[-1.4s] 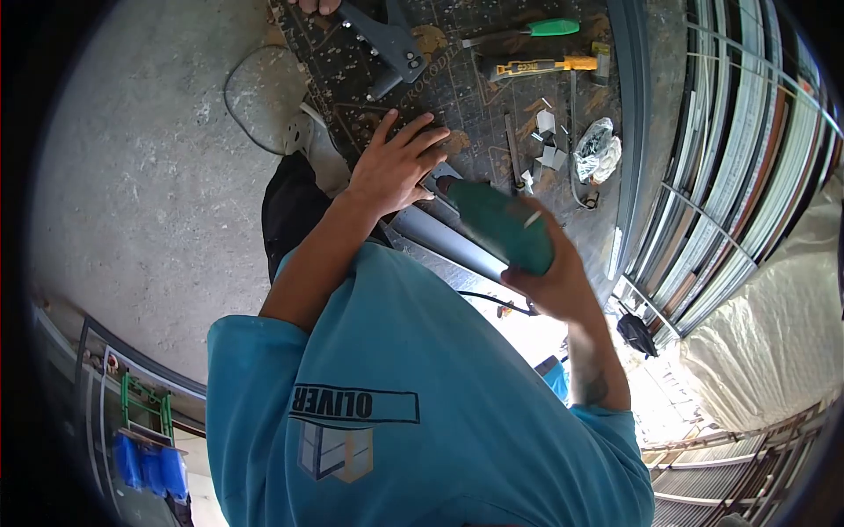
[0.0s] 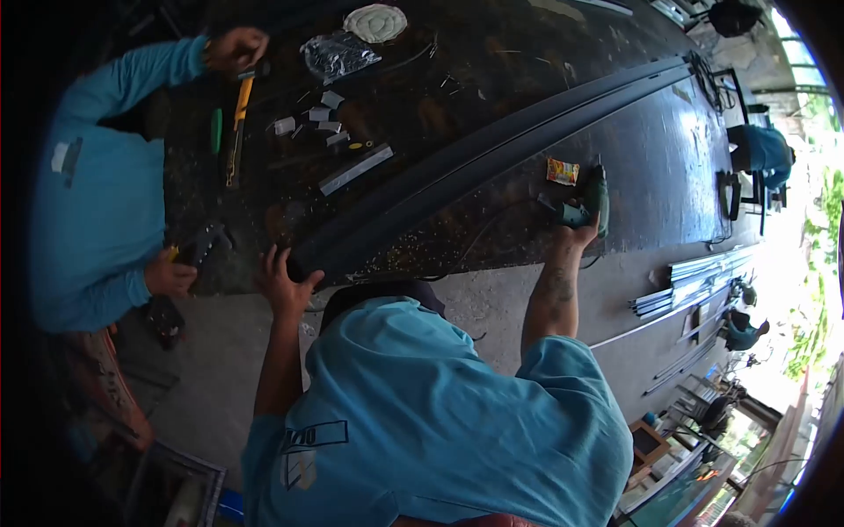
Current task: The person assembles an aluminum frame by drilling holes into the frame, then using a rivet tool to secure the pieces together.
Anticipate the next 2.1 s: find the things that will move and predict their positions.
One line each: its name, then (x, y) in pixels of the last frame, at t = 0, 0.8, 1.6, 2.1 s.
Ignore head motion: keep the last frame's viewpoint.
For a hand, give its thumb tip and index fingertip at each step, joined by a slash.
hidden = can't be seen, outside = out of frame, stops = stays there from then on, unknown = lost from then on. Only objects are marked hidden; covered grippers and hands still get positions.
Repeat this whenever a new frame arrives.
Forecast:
long dark aluminum frame profile: (491, 152) (527, 106) (481, 135) (443, 267)
thin metal file: (298, 159) hidden hidden (452, 332)
left hand: (325, 273)/(289, 247) (339, 276)/(300, 253) (353, 306)/(345, 276) (376, 297)/(379, 288)
right hand: (597, 213)/(590, 199) (499, 136)/(535, 124) (346, 159)/(344, 142) (400, 361)/(404, 346)

